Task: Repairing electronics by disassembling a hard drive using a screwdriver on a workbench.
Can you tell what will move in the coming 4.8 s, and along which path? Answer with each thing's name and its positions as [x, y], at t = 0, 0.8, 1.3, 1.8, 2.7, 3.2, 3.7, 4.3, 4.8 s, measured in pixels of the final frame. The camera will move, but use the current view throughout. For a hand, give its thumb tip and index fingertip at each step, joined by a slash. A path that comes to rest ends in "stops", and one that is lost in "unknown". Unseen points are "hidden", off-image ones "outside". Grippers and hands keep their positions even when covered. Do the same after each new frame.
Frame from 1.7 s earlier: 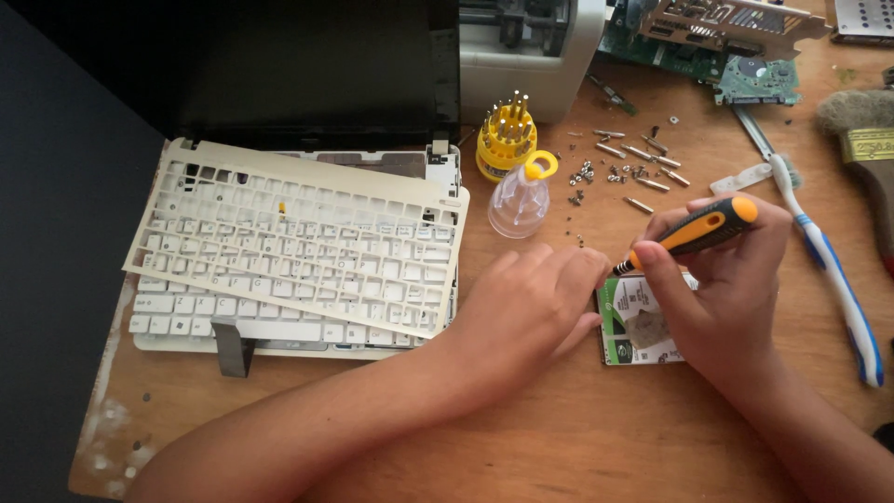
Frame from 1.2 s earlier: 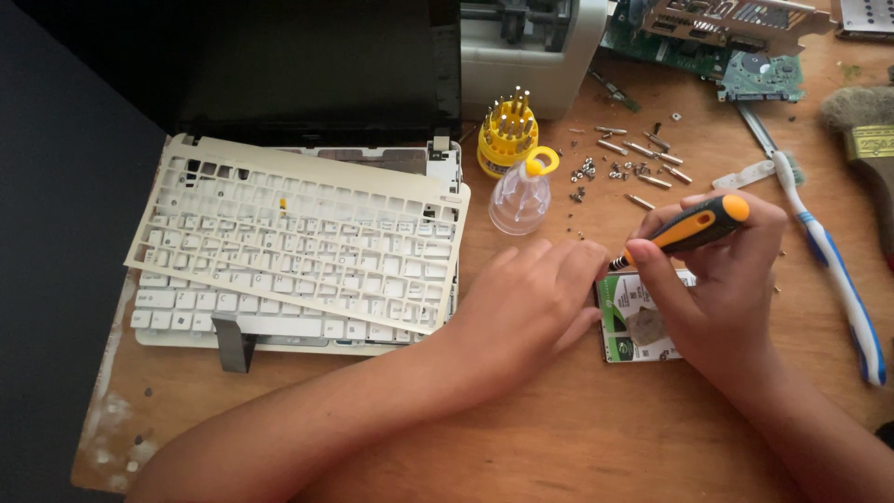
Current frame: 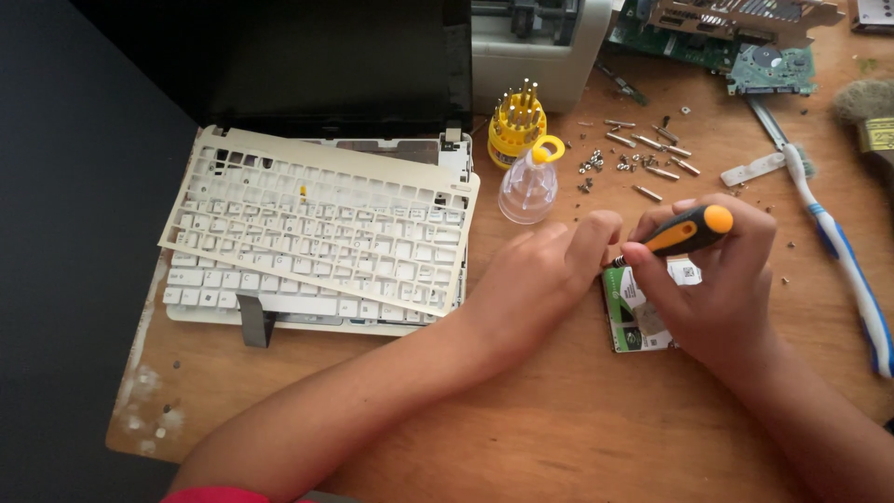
black and orange screwdriver: [675, 235] [661, 217] [655, 227] [650, 226] [646, 230] [650, 232] [652, 237] [654, 236] [648, 231]
left hand: [601, 267]/[605, 246] [596, 266]/[605, 242] [601, 265]/[605, 238] [599, 268]/[603, 240] [652, 259]/[638, 195] [645, 264]/[645, 184] [635, 265]/[646, 176] [644, 268]/[642, 178] [630, 262]/[645, 177]
right hand: [635, 252]/[693, 222] [667, 242]/[693, 190] [651, 237]/[687, 190] [657, 248]/[677, 191] [649, 249]/[672, 200] [684, 244]/[674, 196] [684, 237]/[674, 201] [665, 260]/[683, 193] [652, 241]/[680, 190]

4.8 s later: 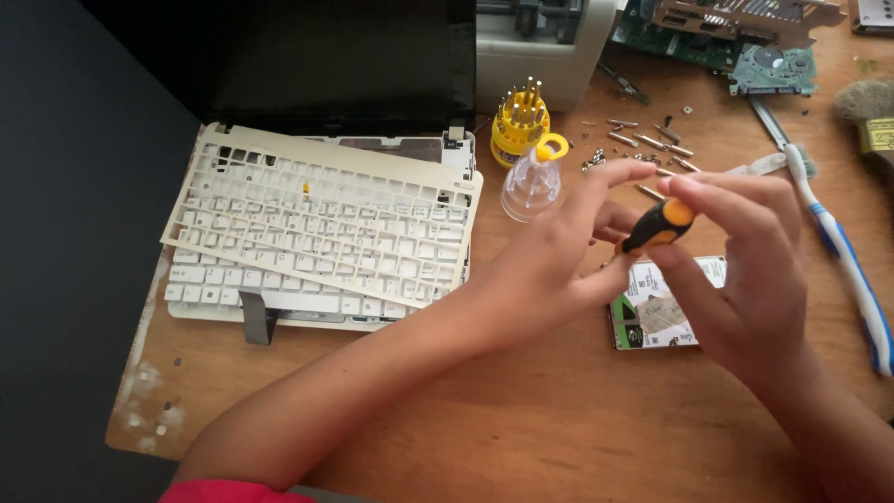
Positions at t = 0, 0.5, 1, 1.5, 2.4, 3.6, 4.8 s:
left hand: [634, 260]/[650, 175] [648, 261]/[652, 184] [649, 260]/[653, 186] [649, 275]/[641, 195] [648, 271]/[642, 187] [635, 259]/[653, 182] [649, 262]/[641, 172]
right hand: [657, 239]/[686, 188] [672, 231]/[684, 190] [669, 235]/[686, 181] [658, 252]/[684, 194] [659, 238]/[684, 195] [690, 259]/[687, 178] [670, 250]/[680, 192]

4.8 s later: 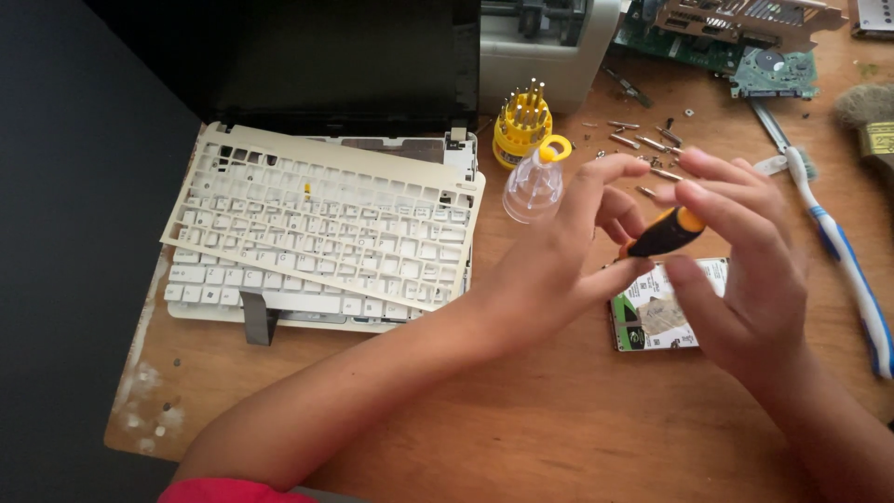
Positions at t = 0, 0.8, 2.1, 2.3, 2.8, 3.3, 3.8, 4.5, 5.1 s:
black and orange screwdriver: [662, 235] [657, 231] [652, 231] [658, 228] [677, 231] [672, 228] [663, 245] outside [814, 215]
hard drive with white and green label: [670, 303] [670, 303] [671, 304] [670, 303] [672, 304] [680, 306] [670, 303] [690, 300] [687, 299]
left hand: [654, 264]/[646, 175] [650, 262]/[639, 154] [625, 323]/[621, 178] [625, 323]/[619, 175] [625, 325]/[617, 175] [625, 326]/[613, 180] [624, 325]/[610, 180] [670, 401]/[694, 347] [644, 399]/[681, 336]
right hand: [674, 252]/[685, 195] [660, 242]/[681, 194] [646, 266]/[671, 200] [628, 253]/[686, 188] [638, 257]/[700, 202] [645, 261]/[692, 189] [624, 270]/[708, 210] [872, 201]/[868, 197] [788, 222]/[789, 218]

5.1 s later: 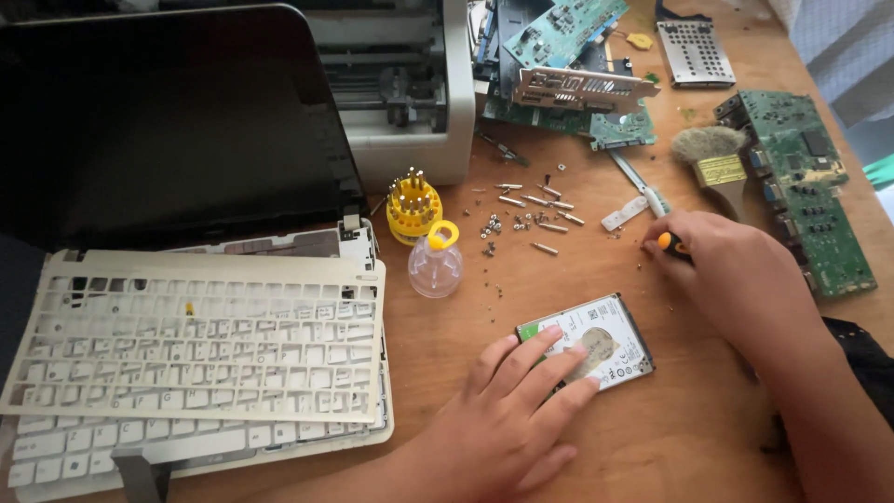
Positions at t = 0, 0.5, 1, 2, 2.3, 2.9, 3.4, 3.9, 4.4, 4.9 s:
black and orange screwdriver: [672, 243] [665, 247] [654, 239] [589, 310] [586, 319] [602, 329] [618, 328] [620, 340] stops
left hand: [570, 451]/[588, 385] [574, 452]/[590, 382] [575, 450]/[588, 380] [573, 446]/[583, 368] stops
right hand: [654, 252]/[655, 247] [650, 250]/[656, 244] [632, 243]/[641, 233] [576, 327]/[577, 306] [574, 330]/[577, 306] [596, 328]/[575, 316] [602, 328]/[570, 304] [612, 347]/[569, 313] [606, 336]/[573, 311] [597, 335]/[572, 319]

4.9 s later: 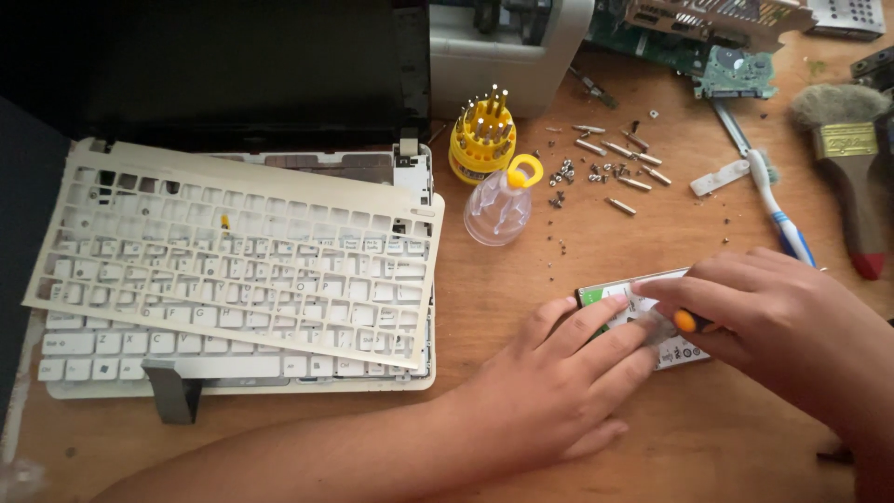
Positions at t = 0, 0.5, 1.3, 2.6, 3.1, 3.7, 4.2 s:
black and orange screwdriver: [693, 321] [755, 262] [746, 232] [726, 250] [714, 247] [714, 240] [725, 254]
hard drive with white and green label: [647, 321] [669, 339] [664, 332] [665, 333] stops
left hand: [627, 427]/[655, 347] [647, 339]/[639, 258] [615, 315]/[647, 235] [620, 310]/[653, 242] [619, 311]/[653, 238] [720, 281]/[707, 215] [712, 286]/[722, 158]
right hand: [671, 314]/[645, 293] [722, 281]/[793, 227] [694, 254]/[794, 195] [663, 279]/[775, 223] [704, 246]/[760, 198] [705, 267]/[704, 196] [740, 266]/[730, 144]

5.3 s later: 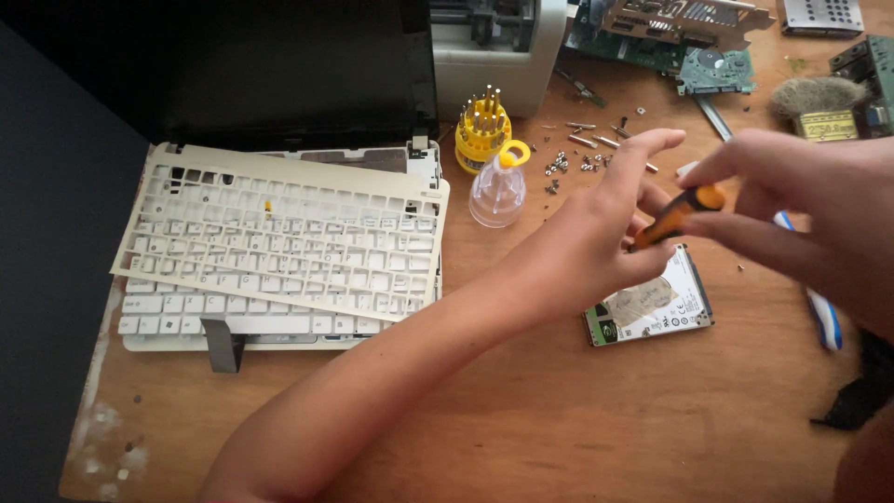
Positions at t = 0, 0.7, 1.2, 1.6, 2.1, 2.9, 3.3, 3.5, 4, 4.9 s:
black and orange screwdriver: [676, 217] [663, 218] [674, 226] [686, 223] [685, 217] [680, 222] [666, 221] [661, 221] [681, 213] outside
hard drive with white and green label: [644, 296] [644, 296] [644, 296] [644, 296] [644, 296] [644, 296] [644, 296] [644, 296] [644, 296] [658, 283]
left hand: [670, 251]/[684, 142] [670, 253]/[664, 116] [674, 259]/[666, 114] [671, 259]/[657, 111] [666, 261]/[654, 109] [657, 264]/[660, 118] [657, 262]/[658, 117] [662, 261]/[661, 117] [674, 248]/[666, 101] [658, 371]/[696, 282]
right hand: [681, 226]/[688, 191] [671, 229]/[671, 211] [666, 236]/[667, 198] [661, 245]/[664, 165] [650, 228]/[695, 195] [662, 239]/[695, 175] [671, 227]/[665, 211] [667, 237]/[655, 194] [666, 234]/[706, 201] outside

